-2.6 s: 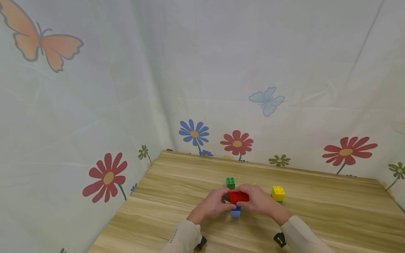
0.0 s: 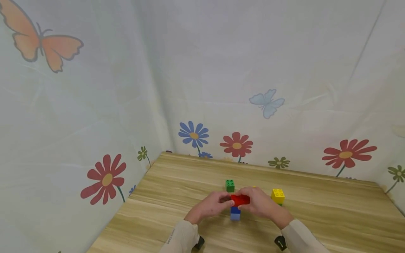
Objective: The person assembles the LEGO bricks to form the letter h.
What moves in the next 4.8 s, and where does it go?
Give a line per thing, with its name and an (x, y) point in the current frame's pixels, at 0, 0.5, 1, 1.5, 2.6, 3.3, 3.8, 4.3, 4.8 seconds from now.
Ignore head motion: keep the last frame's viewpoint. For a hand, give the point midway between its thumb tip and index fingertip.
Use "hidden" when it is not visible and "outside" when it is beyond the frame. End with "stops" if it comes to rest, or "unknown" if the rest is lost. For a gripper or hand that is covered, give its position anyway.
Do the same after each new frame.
yellow and green brick stack: (278, 198) (278, 198) (278, 198) (278, 198) (277, 199) (276, 203) (271, 207) (266, 211) (261, 213)
left hand: (230, 199) (230, 198) (231, 198) (232, 198) (238, 198) (242, 199) (243, 201) (246, 202) (248, 204)
right hand: (231, 200) (231, 199) (235, 198) (253, 193) (269, 194) (268, 200) (263, 203) (258, 209) (253, 209)

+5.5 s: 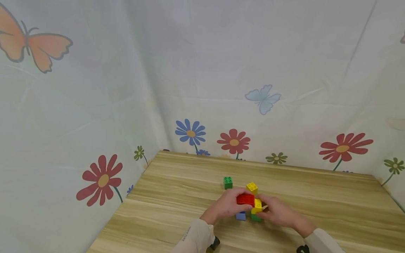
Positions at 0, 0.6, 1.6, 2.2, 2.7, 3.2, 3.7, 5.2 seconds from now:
left hand: (248, 199) (249, 200) (249, 201) (249, 202) (249, 201) (248, 202) (248, 202) (240, 205)
right hand: (247, 205) (247, 208) (248, 210) (248, 210) (248, 211) (248, 210) (248, 211) (253, 196)

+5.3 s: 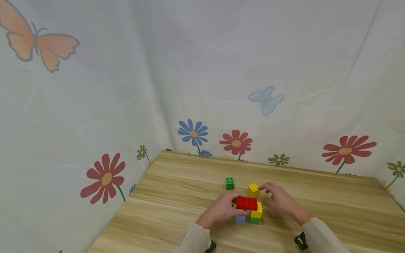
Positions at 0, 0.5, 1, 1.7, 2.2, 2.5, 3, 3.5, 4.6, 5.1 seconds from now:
yellow square brick: (254, 190) (253, 190) (254, 190) (257, 191) (253, 188) (249, 189) (242, 194) (238, 195) stops
right hand: (255, 193) (249, 187) (247, 189) (249, 190) (245, 187) (241, 188) (235, 192) (232, 194) stops

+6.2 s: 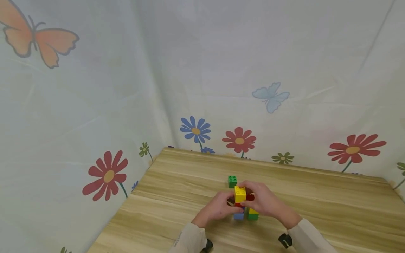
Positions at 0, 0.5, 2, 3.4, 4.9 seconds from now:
long red brick: (247, 199) (247, 200) (238, 200) stops
dark and light blue brick stack: (239, 216) (239, 216) (231, 213) (227, 214) (226, 213)
yellow and green brick stack: (253, 214) (253, 215) (245, 210) (241, 211) (242, 211)
yellow square brick: (240, 194) (241, 194) (231, 193) (227, 194) (228, 194)
green square brick: (232, 181) (232, 181) (232, 181) (232, 181) (244, 185)
left hand: (238, 202) (239, 202) (230, 200) (226, 201) (227, 198)
right hand: (234, 194) (234, 194) (238, 180) (228, 178) (236, 181)

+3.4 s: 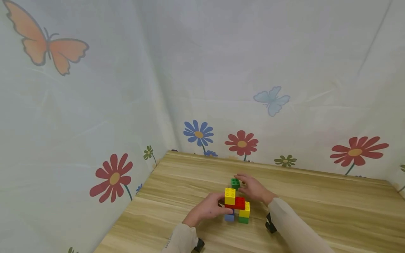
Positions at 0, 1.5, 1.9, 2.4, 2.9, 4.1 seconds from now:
green square brick: (235, 183) (246, 187) (248, 184) (247, 181) (243, 184) (238, 188)
left hand: (229, 204) (230, 200) (231, 199) (233, 200) (236, 199) unknown
right hand: (231, 181) (238, 184) (240, 181) (240, 178) (236, 181) (231, 187)

